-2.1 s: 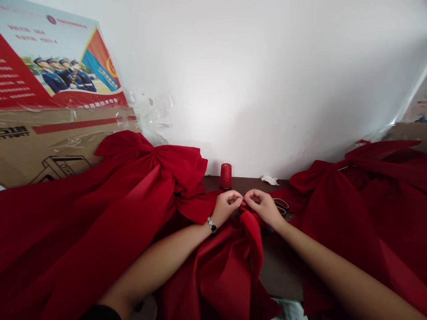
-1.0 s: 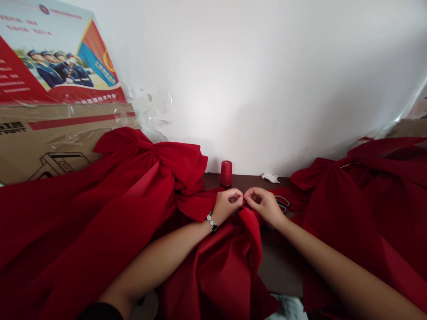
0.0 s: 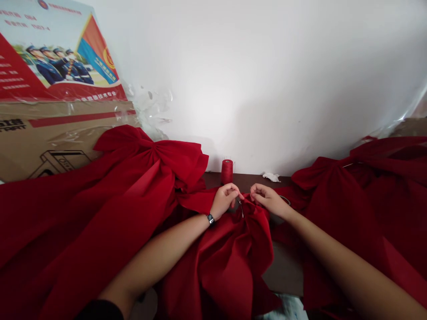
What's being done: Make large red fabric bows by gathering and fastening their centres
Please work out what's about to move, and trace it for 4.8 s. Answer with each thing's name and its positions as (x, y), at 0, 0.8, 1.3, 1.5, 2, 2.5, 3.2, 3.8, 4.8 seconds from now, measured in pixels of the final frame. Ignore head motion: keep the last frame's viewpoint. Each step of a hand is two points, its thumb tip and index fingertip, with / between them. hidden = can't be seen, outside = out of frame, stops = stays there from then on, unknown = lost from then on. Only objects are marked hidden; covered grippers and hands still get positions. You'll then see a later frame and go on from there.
left hand: (239, 192)/(238, 194) (239, 195)/(240, 198) (244, 196)/(242, 200) (244, 197)/(243, 202) (246, 198)/(245, 199) (247, 198)/(246, 192) (251, 202)/(250, 199) (248, 197)/(248, 198) (248, 197)/(246, 197)

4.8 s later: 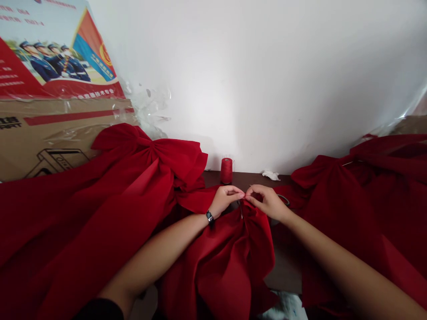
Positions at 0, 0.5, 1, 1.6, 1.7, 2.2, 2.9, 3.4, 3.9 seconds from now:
right hand: (246, 196)/(248, 200) (247, 198)/(243, 195) (244, 199)/(244, 199) (245, 196)/(246, 199) (245, 196)/(246, 199) (246, 195)/(245, 195) (256, 187)/(255, 191) (248, 193)/(250, 198) (247, 193)/(248, 197)

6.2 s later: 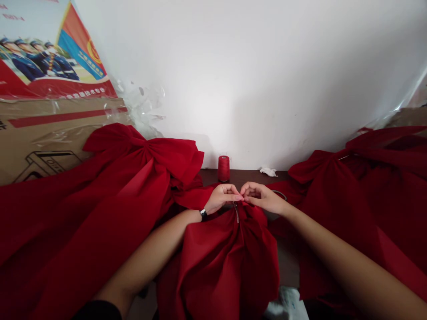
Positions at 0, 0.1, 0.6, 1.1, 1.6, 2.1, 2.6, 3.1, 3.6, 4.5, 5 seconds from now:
left hand: (243, 198)/(238, 197) (243, 198)/(238, 196) (241, 196)/(235, 195) (238, 193)/(237, 200) (244, 197)/(238, 200) (241, 197)/(233, 196) (242, 197)/(235, 196) (242, 197)/(235, 196) (241, 194)/(234, 193) (242, 209)/(240, 195) (239, 208)/(242, 197)
right hand: (243, 200)/(242, 196) (242, 201)/(242, 197) (240, 197)/(241, 199) (241, 196)/(239, 197) (245, 190)/(246, 194) (253, 191)/(255, 195) (251, 192)/(250, 194) (243, 201)/(241, 202) (244, 197)/(244, 199) (238, 204)/(239, 206) (241, 197)/(243, 199)

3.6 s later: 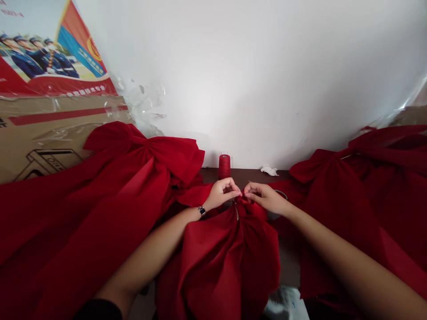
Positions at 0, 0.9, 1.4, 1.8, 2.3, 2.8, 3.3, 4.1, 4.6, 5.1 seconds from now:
black-handled scissors: (279, 193) (279, 193) (279, 193) (279, 193) (279, 193) (279, 193) (267, 191) (265, 199) (263, 199) (258, 201)
left hand: (242, 193)/(235, 192) (243, 209)/(241, 194) (240, 207)/(242, 196) (244, 201)/(240, 201) (245, 195)/(241, 198) (240, 193)/(238, 197) (239, 190)/(235, 195) (236, 186)/(232, 192) (237, 187)/(233, 191) (239, 187)/(236, 194)
right hand: (245, 196)/(245, 198) (238, 203)/(239, 205) (242, 196)/(244, 198) (242, 194)/(243, 198) (245, 191)/(251, 191) (244, 206)/(238, 201) (274, 199)/(276, 195) (267, 208)/(268, 204) (264, 209)/(266, 205) (258, 211)/(262, 206)

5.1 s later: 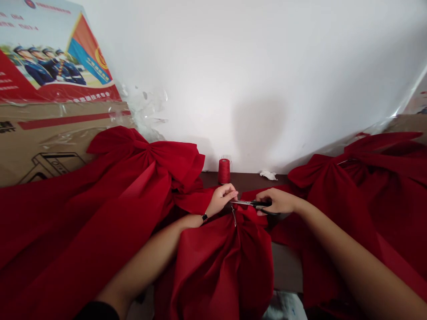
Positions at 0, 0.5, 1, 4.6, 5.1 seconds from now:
large red fabric bow with metal clip: (225, 255) (223, 257) (225, 256) outside outside
black-handled scissors: (257, 204) (251, 207) (255, 190) (249, 180) (249, 180)
left hand: (239, 191)/(235, 198) (238, 193)/(234, 198) (233, 187)/(229, 191) (232, 185)/(239, 188) (232, 185)/(239, 189)
right hand: (258, 215)/(262, 210) (253, 216)/(258, 213) (256, 199)/(261, 197) outside/(360, 181) unknown

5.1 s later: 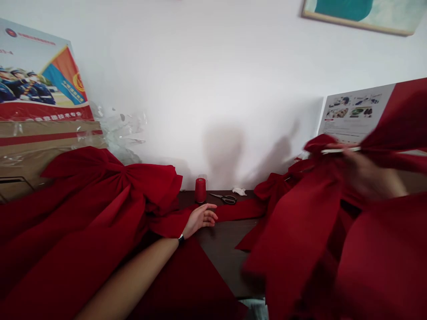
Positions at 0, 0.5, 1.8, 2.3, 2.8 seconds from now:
large red fabric bow with metal clip: (345, 214) (360, 217) (241, 215) stops
left hand: (209, 205)/(216, 208) (219, 213)/(222, 207) (199, 192)/(200, 195) (201, 198)/(197, 200) (198, 198)/(194, 198)

